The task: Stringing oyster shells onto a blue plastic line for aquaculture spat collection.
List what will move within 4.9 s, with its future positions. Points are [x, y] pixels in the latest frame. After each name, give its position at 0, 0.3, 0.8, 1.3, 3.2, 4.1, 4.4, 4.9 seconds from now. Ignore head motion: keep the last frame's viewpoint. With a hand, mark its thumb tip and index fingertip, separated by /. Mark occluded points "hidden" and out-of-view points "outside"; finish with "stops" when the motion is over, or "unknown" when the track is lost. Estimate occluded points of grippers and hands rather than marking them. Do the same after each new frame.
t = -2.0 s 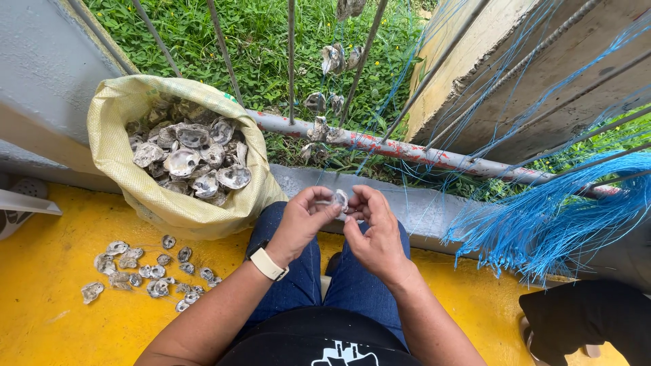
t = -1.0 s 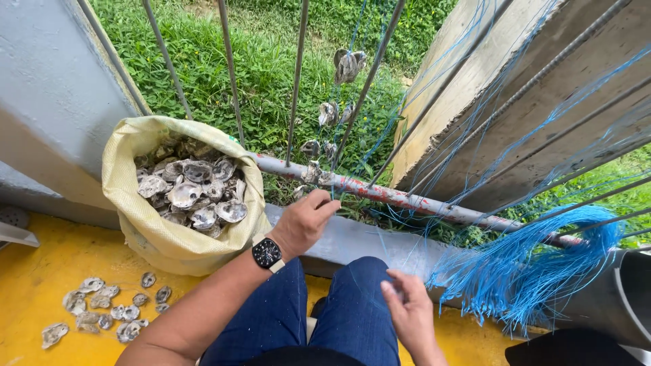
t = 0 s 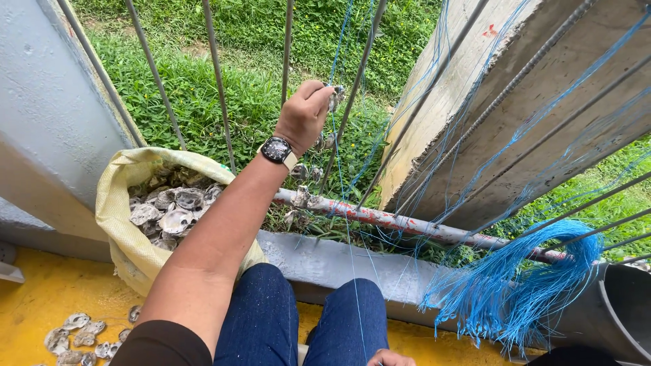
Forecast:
gray-white oyster shell with dark spot: [336, 95] [337, 95] [345, 129] [337, 130] [350, 101] stops
thin blue plastic line: [355, 285] [354, 283] [337, 97] [344, 91] [429, 266] [429, 250] [392, 263] [335, 247]
left hand: [329, 97]/[332, 89] [331, 96]/[333, 87] [344, 108]/[344, 92] [336, 107]/[338, 100] [301, 139]/[296, 123] [161, 176]/[161, 176] [157, 174]/[155, 176] [245, 204]/[249, 202]
right hand: [363, 357]/[373, 360] [368, 356]/[371, 359] [369, 140]/[373, 131] [348, 92]/[349, 91] [437, 331]/[436, 311] [433, 313]/[436, 307] [420, 312]/[422, 307] [350, 284]/[348, 282]

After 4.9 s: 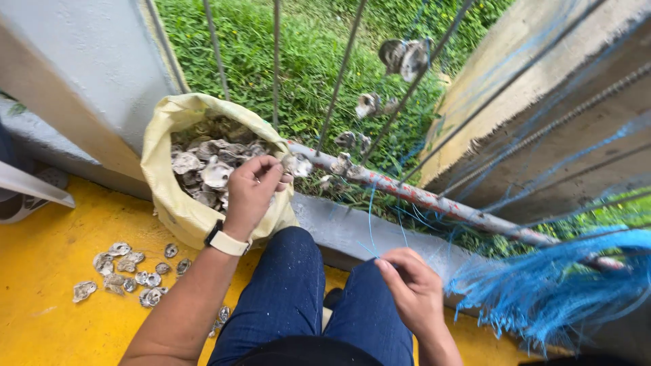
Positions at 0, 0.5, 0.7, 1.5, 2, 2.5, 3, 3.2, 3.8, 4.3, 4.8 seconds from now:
round white oyster shell: [295, 166] [348, 216] [350, 225] [343, 239] [344, 241] [367, 256] [363, 256] [353, 255] hidden hidden [370, 92]
thin blue plastic line: [371, 224] [381, 214] [380, 216] [374, 253] [373, 253] [359, 204] [382, 214] [364, 204] [378, 287] [379, 263] [376, 245]
left hand: [279, 166]/[283, 164] [327, 212]/[332, 209] [333, 216]/[337, 212] [345, 228]/[353, 223] [346, 230]/[353, 226] [360, 244]/[373, 228] [367, 256]/[372, 230] [361, 263]/[369, 217] [361, 228]/[366, 220] [377, 135]/[379, 131] [372, 103]/[374, 99]
right hand: [383, 265]/[381, 262] [388, 249]/[389, 248] [392, 251]/[393, 250] [382, 265]/[384, 265] [382, 265]/[384, 265] [379, 261]/[374, 257] [380, 264]/[381, 243] [361, 267]/[364, 249] [417, 308]/[412, 308] [379, 312]/[379, 311] [377, 294]/[375, 293]

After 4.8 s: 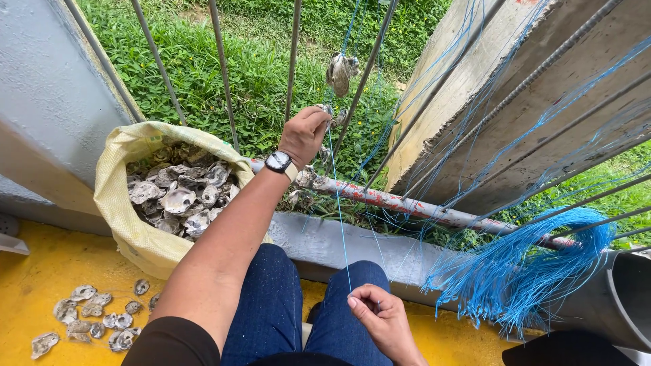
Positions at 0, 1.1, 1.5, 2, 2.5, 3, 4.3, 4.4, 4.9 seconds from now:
round white oyster shell: [324, 111] [344, 180] [343, 181] [339, 165] [338, 151] [336, 117] stops
thin blue plastic line: [345, 254] [348, 165] [342, 160] [343, 178] [333, 225] [334, 291] [339, 251] [337, 261] [341, 254]
left hand: [327, 120]/[329, 117] [341, 168]/[343, 148] [341, 172]/[341, 168] [334, 157]/[335, 147] [334, 141]/[332, 130] [327, 119]/[324, 116] [224, 200]/[219, 191] [197, 168]/[194, 165] [179, 147]/[172, 142]
right hand: [351, 303]/[350, 303] [362, 188]/[363, 178] [357, 168]/[356, 160] [351, 205]/[348, 208] [328, 261]/[330, 261] [338, 282]/[340, 277] [352, 288]/[353, 282] [355, 289]/[355, 282] [360, 286]/[358, 279]

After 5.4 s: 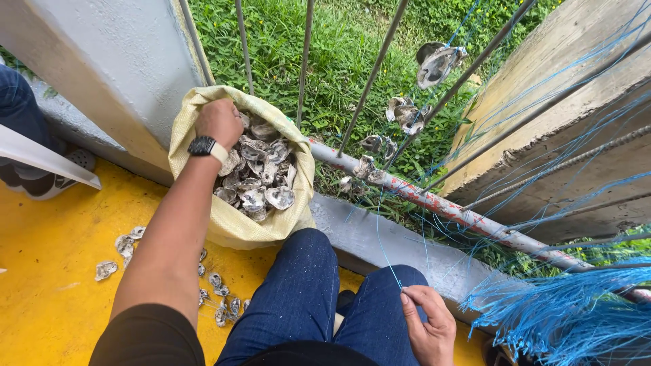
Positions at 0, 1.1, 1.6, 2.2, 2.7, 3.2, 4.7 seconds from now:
rough beige oyster shell: hidden hidden hidden [223, 113] [329, 192] [378, 257] [396, 271]
thin blue plastic line: [386, 256] [375, 246] [377, 244] [375, 246] [381, 250] [411, 239] [401, 282]
left hand: [234, 119]/[229, 120] [221, 135]/[220, 143] [225, 116]/[222, 112] [213, 119]/[215, 109] [325, 193]/[333, 180] [380, 259]/[391, 244] [392, 265]/[396, 258]
right hand: [403, 298]/[404, 290] [395, 289]/[394, 283] [396, 287]/[397, 280] [392, 287]/[393, 280] [402, 289]/[401, 281] [414, 279]/[416, 273] [422, 298]/[414, 295]

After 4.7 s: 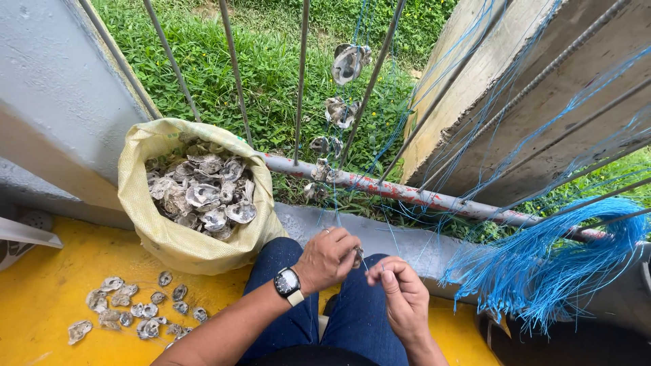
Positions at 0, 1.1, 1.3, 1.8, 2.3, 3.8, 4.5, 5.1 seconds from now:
rough beige oyster shell: [357, 256] [344, 203] [346, 205] [353, 229] [349, 218] [338, 162] stops
thin blue plastic line: [364, 265] [350, 261] [354, 265] [349, 195] [353, 194] [345, 238] [351, 224] [351, 223]
left hand: [354, 252]/[356, 244] [337, 205]/[344, 190] [339, 203]/[344, 192] [350, 217]/[342, 196] [345, 213]/[344, 205] [332, 162]/[325, 147] [223, 177]/[223, 170] [205, 143]/[200, 139]
right hand: [384, 275]/[378, 275] [354, 307]/[352, 308] [358, 302]/[356, 305] [362, 195]/[358, 192] [358, 210]/[360, 203] [351, 268]/[357, 251] [355, 250]/[357, 242] [357, 250]/[357, 246]

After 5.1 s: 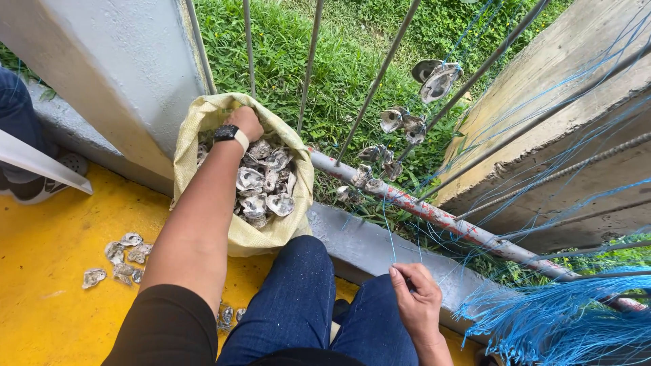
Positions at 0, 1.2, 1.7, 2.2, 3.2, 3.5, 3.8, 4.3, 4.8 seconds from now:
oblong gray-beige oyster shell: hidden [327, 200] [377, 270] [376, 276] [393, 289] [375, 272] [371, 265] [369, 270] [370, 271]
thin blue plastic line: [392, 242] [385, 243] [421, 255] [423, 258] [390, 240] [387, 294] [375, 295] [369, 290] [372, 290]
left hand: [255, 125]/[250, 120] [322, 194]/[330, 183] [378, 262]/[390, 259] [381, 269]/[394, 267] [388, 288]/[396, 266] [371, 268]/[378, 258] [365, 263]/[370, 253] [360, 268]/[366, 260] [364, 273]/[371, 265]
right hand: [392, 271]/[393, 267] [393, 271]/[393, 265] [410, 289]/[414, 281] [408, 292]/[412, 284] [396, 299]/[399, 290] [412, 300]/[409, 294] [385, 305]/[382, 301] [368, 311]/[368, 313] [375, 311]/[373, 312]

